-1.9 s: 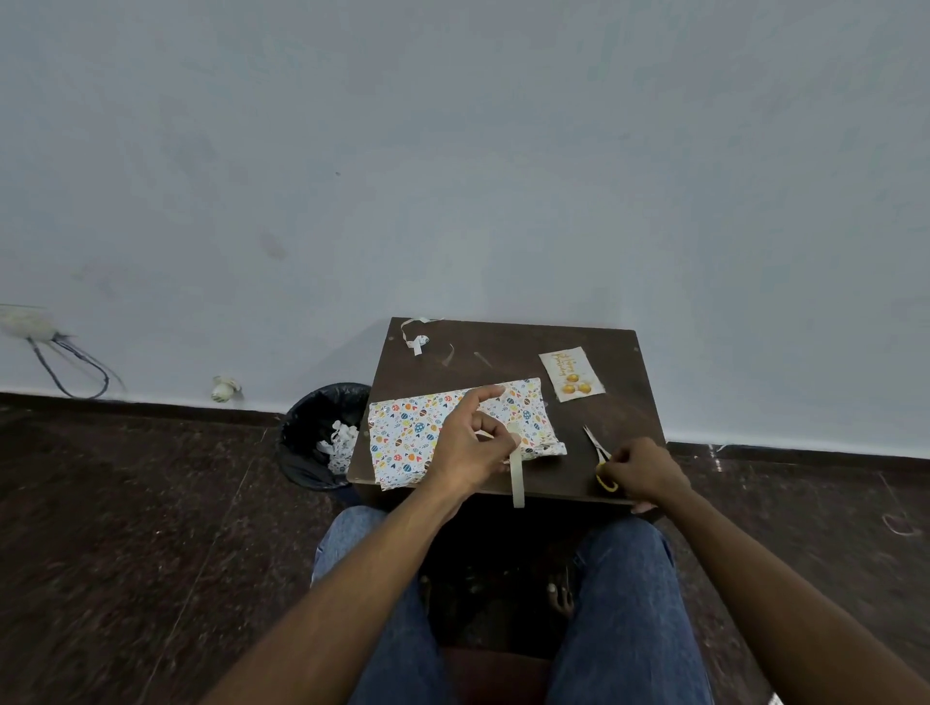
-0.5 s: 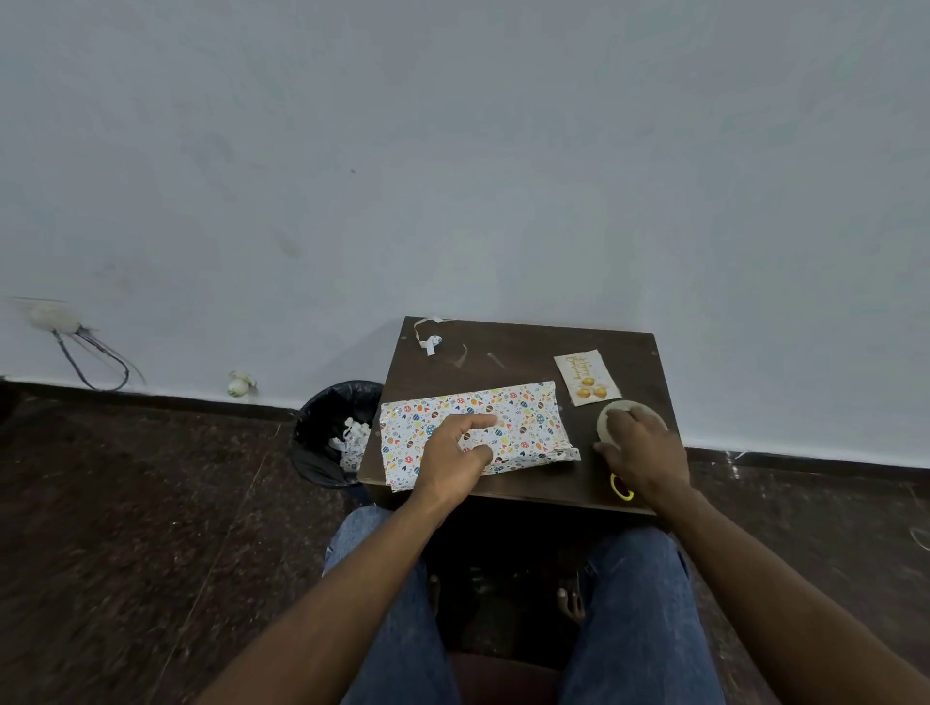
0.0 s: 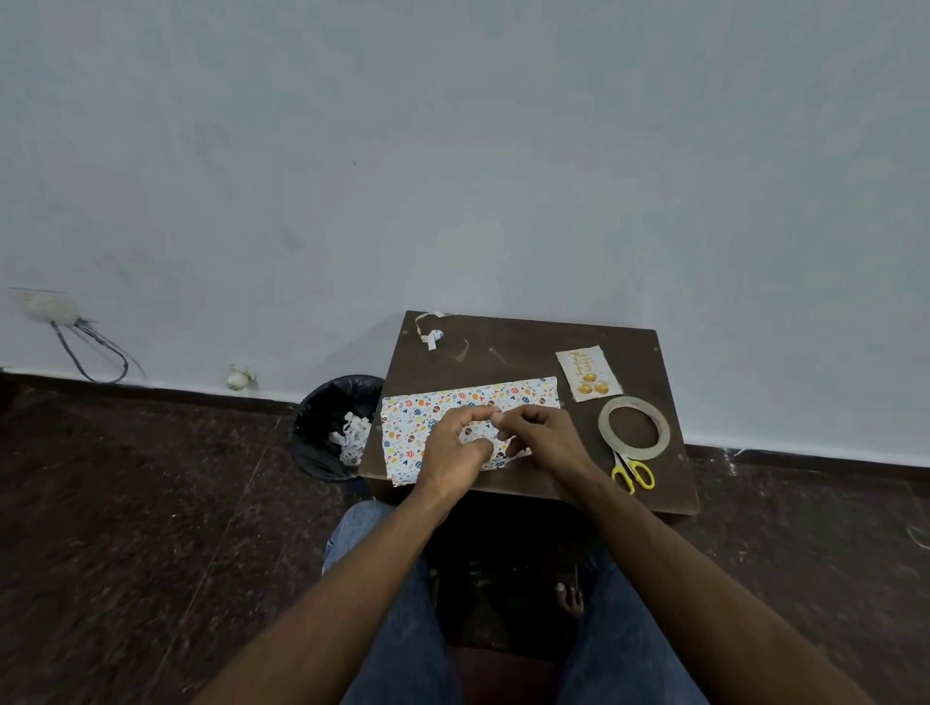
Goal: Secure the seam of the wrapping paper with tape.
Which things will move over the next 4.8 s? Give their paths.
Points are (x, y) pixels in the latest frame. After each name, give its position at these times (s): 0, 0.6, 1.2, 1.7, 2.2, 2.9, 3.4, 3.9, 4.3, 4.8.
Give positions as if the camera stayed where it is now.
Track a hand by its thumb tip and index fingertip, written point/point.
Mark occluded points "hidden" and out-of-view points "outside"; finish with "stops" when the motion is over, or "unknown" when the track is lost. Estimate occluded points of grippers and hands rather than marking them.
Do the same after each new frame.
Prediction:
left hand: (486, 449)/(504, 414) (480, 447)/(498, 416) (443, 461)/(439, 428) (435, 465)/(437, 431) (438, 465)/(438, 433) (437, 468)/(436, 434) (437, 468)/(436, 434) (434, 467)/(437, 436) (422, 453)/(429, 426) (461, 449)/(448, 412)
right hand: (494, 416)/(495, 433) (497, 420)/(498, 437) (472, 466)/(474, 478) (447, 456)/(448, 475) (448, 456)/(450, 477) (451, 457)/(459, 481) (453, 462)/(476, 493) (479, 446)/(480, 414) (474, 458)/(478, 381) (493, 425)/(511, 401)

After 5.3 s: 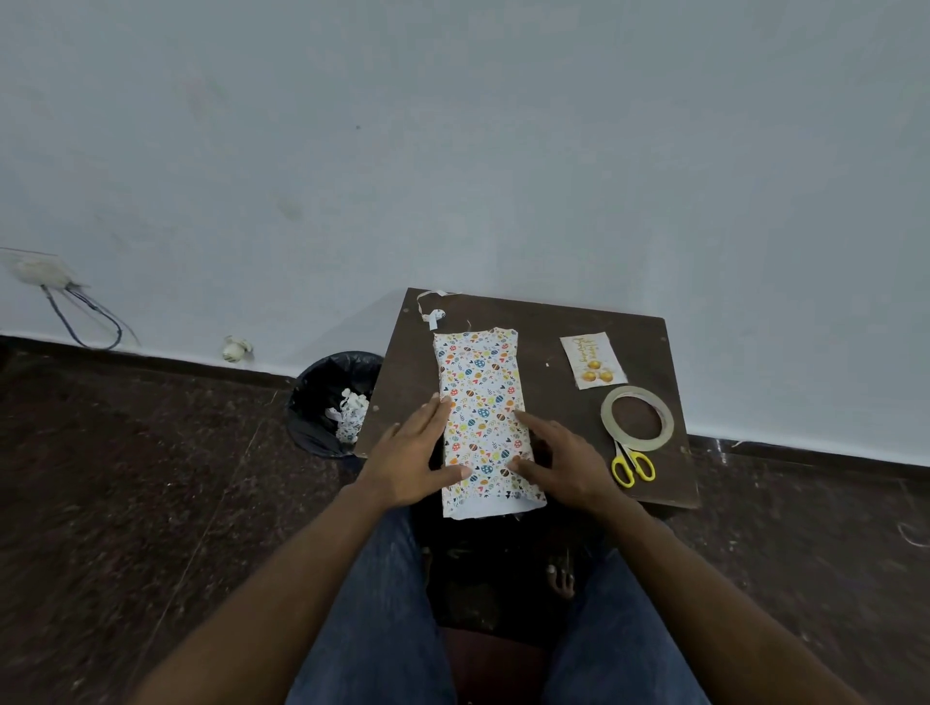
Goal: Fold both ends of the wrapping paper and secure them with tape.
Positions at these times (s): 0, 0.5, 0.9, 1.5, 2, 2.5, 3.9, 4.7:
right hand: (510, 461)/(518, 410) (515, 459)/(548, 473) (514, 468)/(530, 484) (513, 486)/(527, 476) (520, 479)/(531, 483) (521, 463)/(531, 476) (528, 471)/(534, 483) (521, 477)/(516, 479)

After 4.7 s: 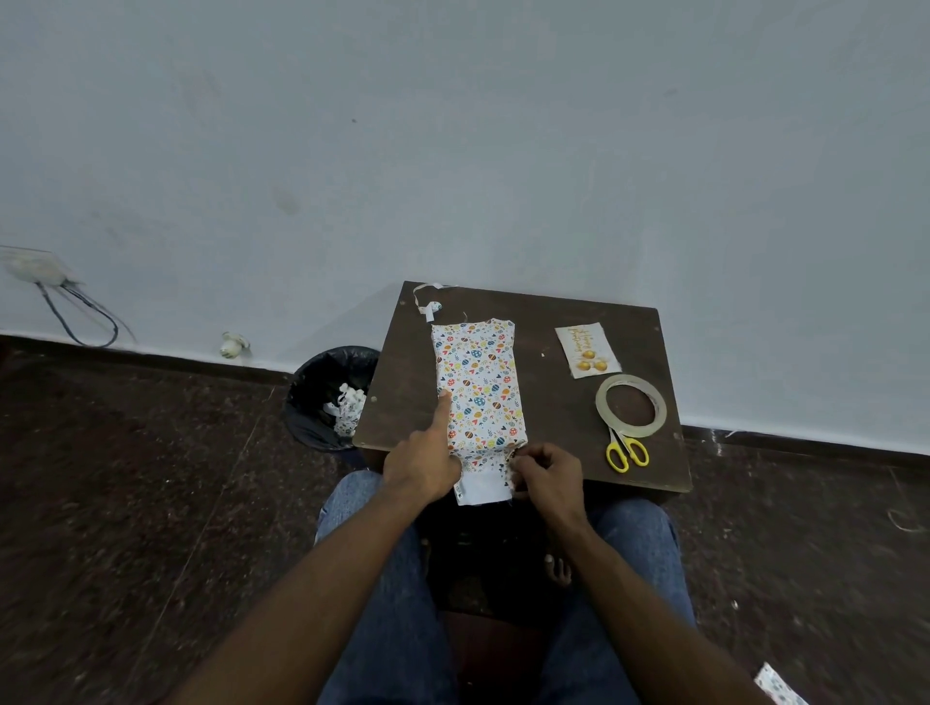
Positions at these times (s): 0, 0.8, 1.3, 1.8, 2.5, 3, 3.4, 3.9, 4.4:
left hand: (455, 453)/(443, 385) (493, 427)/(446, 397) (500, 446)/(492, 393) (509, 445)/(492, 394) (506, 446)/(491, 395) (494, 463)/(491, 396) (502, 453)/(490, 394) (495, 451)/(491, 396) (493, 453)/(489, 397)
right hand: (517, 464)/(512, 466) (521, 460)/(524, 460) (524, 461)/(528, 468) (521, 470)/(522, 479) (515, 468)/(511, 474) (510, 451)/(530, 458) (510, 450)/(527, 451) (504, 450)/(512, 426) (500, 457)/(504, 426)

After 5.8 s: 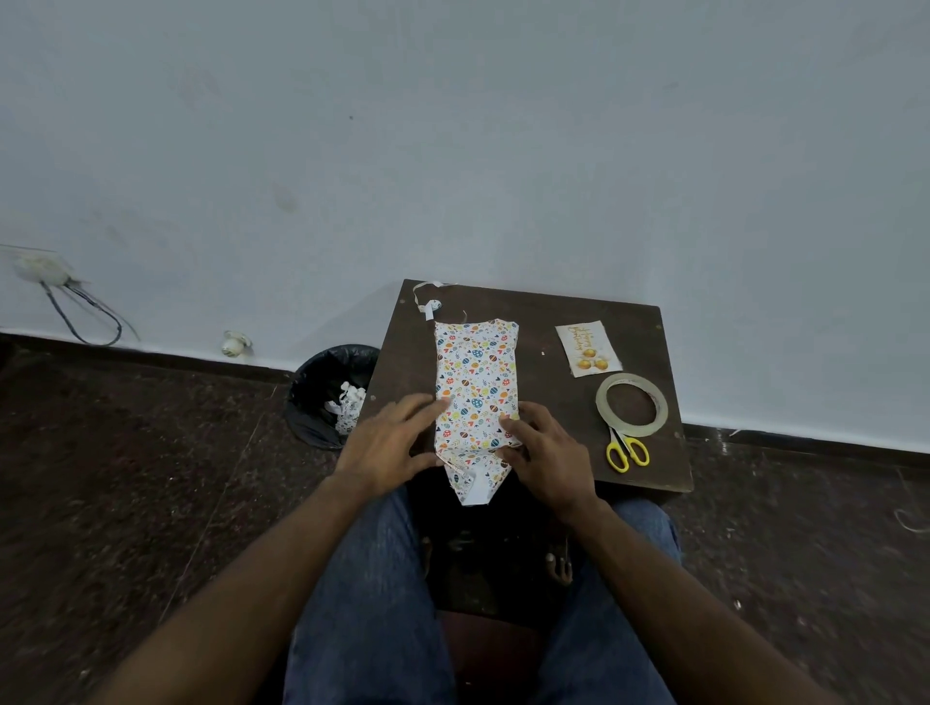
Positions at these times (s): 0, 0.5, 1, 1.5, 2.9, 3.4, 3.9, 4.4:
left hand: (441, 460)/(447, 396) (451, 456)/(453, 413) (453, 454)/(452, 416) (459, 454)/(451, 420) (444, 470)/(452, 409) (464, 463)/(456, 411) (455, 452)/(459, 407) (467, 465)/(454, 415)
right hand: (498, 453)/(504, 423) (498, 456)/(503, 424) (499, 454)/(507, 424) (500, 449)/(536, 441) (478, 461)/(483, 460) (496, 456)/(486, 459) (505, 459)/(519, 463) (499, 463)/(505, 416)

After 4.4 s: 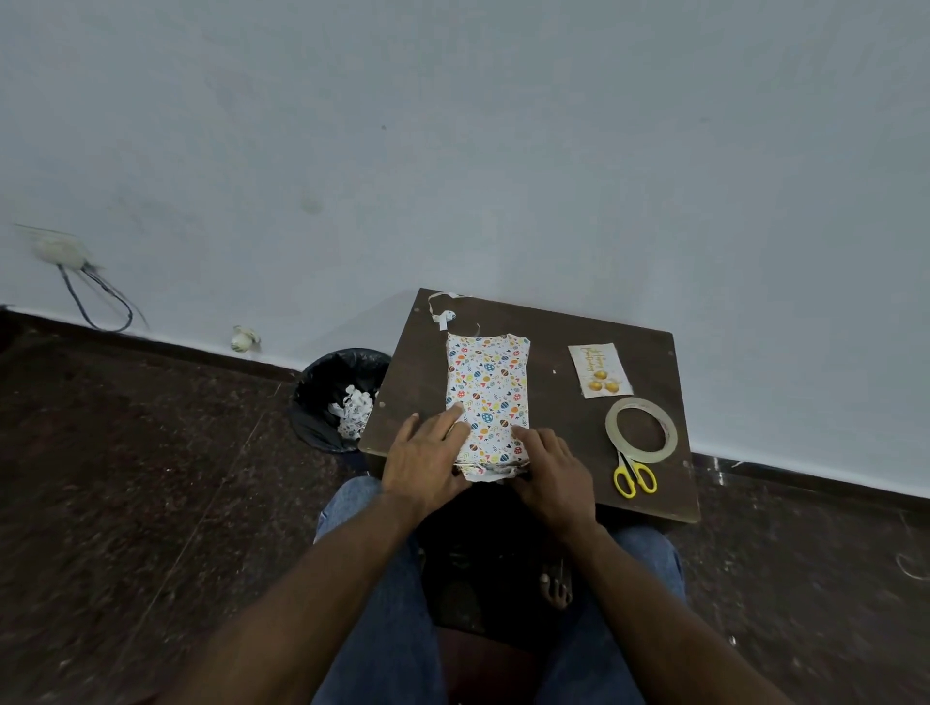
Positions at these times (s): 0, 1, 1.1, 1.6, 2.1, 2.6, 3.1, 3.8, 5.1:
roll of clear tape: (641, 429) (641, 429) (641, 429) (641, 429) (641, 429) (641, 429) (641, 429) (603, 415) (543, 434)
left hand: (474, 479)/(465, 428) (473, 445)/(468, 428) (474, 444)/(469, 428) (471, 442)/(468, 423) (465, 451)/(471, 428) (466, 492)/(473, 456) (462, 494)/(478, 457) (465, 495)/(480, 460) (479, 461)/(482, 458)
right hand: (507, 479)/(516, 432) (503, 452)/(513, 433) (505, 450)/(514, 432) (508, 469)/(503, 453) (513, 501)/(496, 459) (515, 501)/(500, 456) (580, 451)/(585, 424) (578, 440)/(586, 450) (515, 455)/(534, 431)

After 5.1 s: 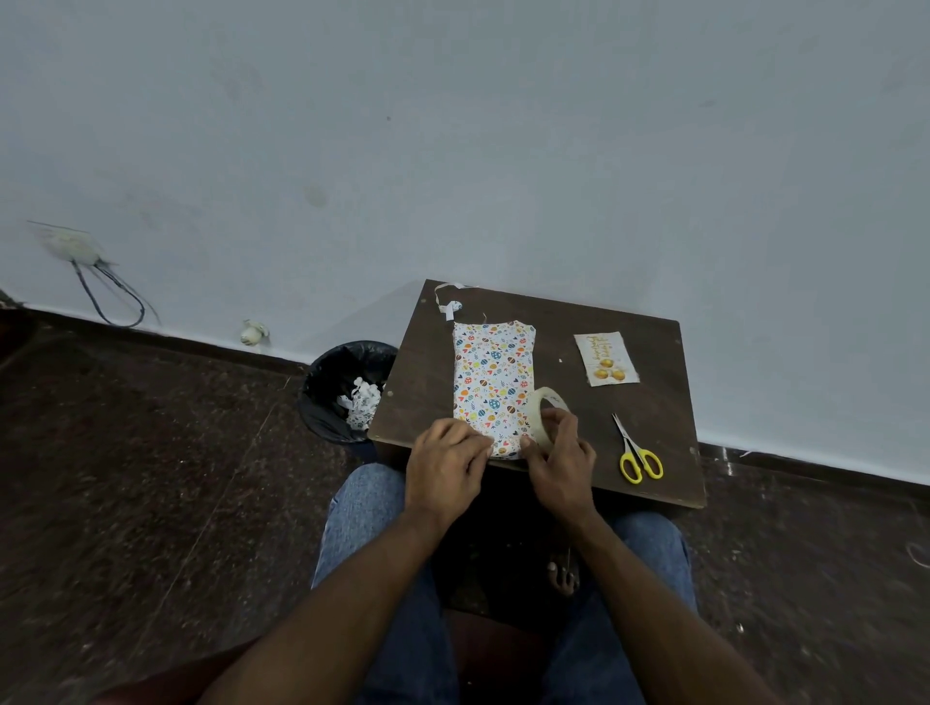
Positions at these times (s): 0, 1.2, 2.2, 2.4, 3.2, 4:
roll of clear tape: (549, 420) (552, 417) (544, 425) (546, 427) (548, 436) (542, 443)
left hand: (486, 447)/(489, 444) (484, 438)/(454, 406) (526, 417)/(523, 419) (515, 424)/(519, 429) (521, 414)/(520, 419) (525, 418)/(531, 412)
right hand: (522, 441)/(541, 418) (514, 436)/(549, 406) (516, 437)/(518, 434) (518, 440)/(520, 434) (521, 445)/(546, 410) (521, 447)/(525, 416)

